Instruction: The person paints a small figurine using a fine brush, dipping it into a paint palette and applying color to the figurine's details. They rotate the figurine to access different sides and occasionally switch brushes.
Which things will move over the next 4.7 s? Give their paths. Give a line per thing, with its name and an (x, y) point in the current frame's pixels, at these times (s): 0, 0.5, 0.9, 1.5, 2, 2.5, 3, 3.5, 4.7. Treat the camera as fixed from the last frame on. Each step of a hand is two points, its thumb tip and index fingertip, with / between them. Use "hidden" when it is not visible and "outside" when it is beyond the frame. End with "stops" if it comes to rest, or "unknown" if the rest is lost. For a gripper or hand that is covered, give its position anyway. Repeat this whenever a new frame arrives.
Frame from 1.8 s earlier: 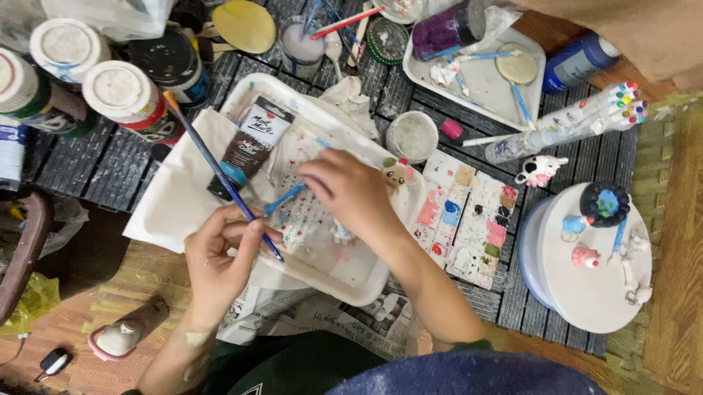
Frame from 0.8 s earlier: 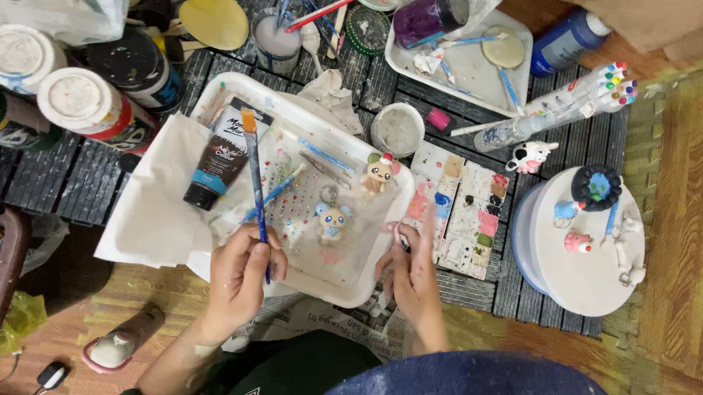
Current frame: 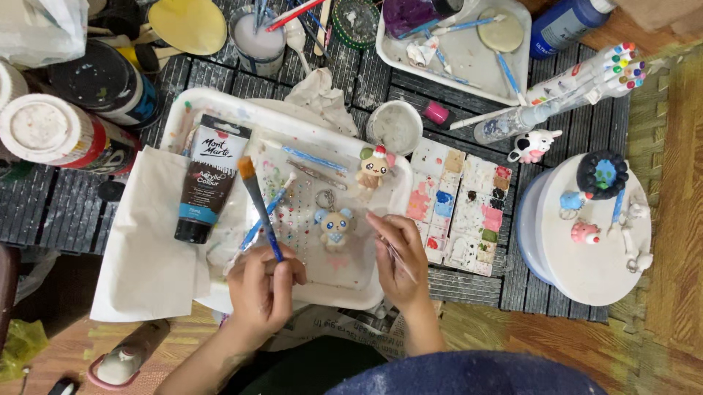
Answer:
blue paintbrush with orange bristles: (264, 215) (274, 210) (272, 209) (271, 207) (271, 207) (272, 206) (270, 205) (254, 222) (214, 221)
pink tweezers: (395, 256) (394, 243) (393, 242) (393, 244) (390, 245) (395, 246) (392, 243) (355, 281) (222, 153)
silver metal tweezers: (319, 174) (319, 174) (319, 174) (319, 174) (319, 174) (319, 174) (319, 174) (319, 174) (365, 236)
left hand: (286, 260)/(287, 255) (292, 255)/(293, 251) (292, 255)/(293, 251) (290, 255)/(292, 250) (289, 256)/(291, 252) (291, 255)/(291, 249) (290, 254)/(290, 251) (302, 263)/(282, 257) (247, 229)/(218, 229)
right hand: (379, 242)/(373, 219) (371, 237)/(381, 225) (370, 234)/(377, 222) (372, 235)/(379, 224) (371, 235)/(375, 224) (376, 235)/(378, 226) (373, 233)/(378, 224) (335, 270)/(338, 264) (364, 243)/(368, 231)

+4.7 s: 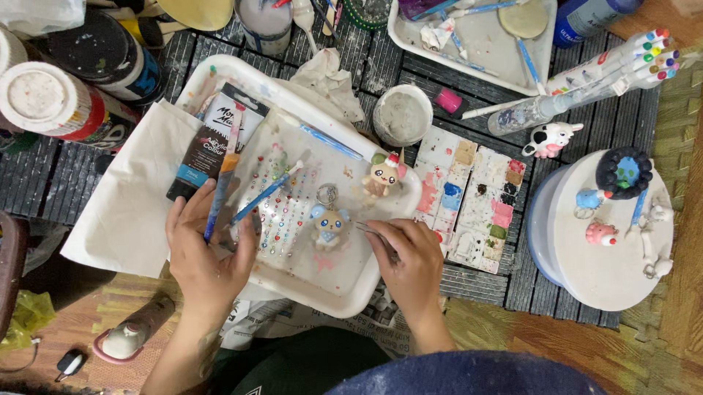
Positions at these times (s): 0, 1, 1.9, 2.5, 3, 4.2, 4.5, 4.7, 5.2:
blue paintbrush with orange bristles: (215, 206) (218, 208) (371, 262) (464, 255) (422, 268) stops
silver metal tweezers: (370, 229) (367, 221) (364, 231) (371, 242) (247, 202) stops
left hand: (249, 216)/(219, 215) (247, 216)/(218, 224) (352, 312)/(344, 307) (345, 257)/(352, 235) (238, 220)/(228, 212) (239, 222)/(229, 216) stops
right hand: (368, 236)/(372, 224) (369, 227)/(372, 216) (363, 261)/(363, 251) (451, 244)/(442, 242) (385, 244)/(390, 241) stops

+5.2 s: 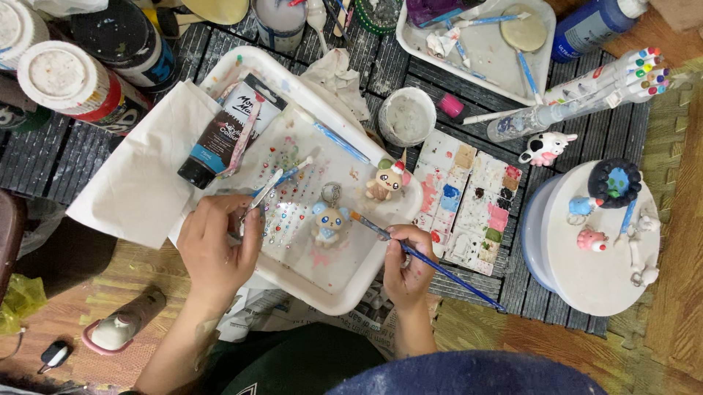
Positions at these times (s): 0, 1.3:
blue paintbrush with orange bristles: (426, 261) (403, 244)
right hand: (394, 239)/(397, 236) (362, 228)/(371, 225)

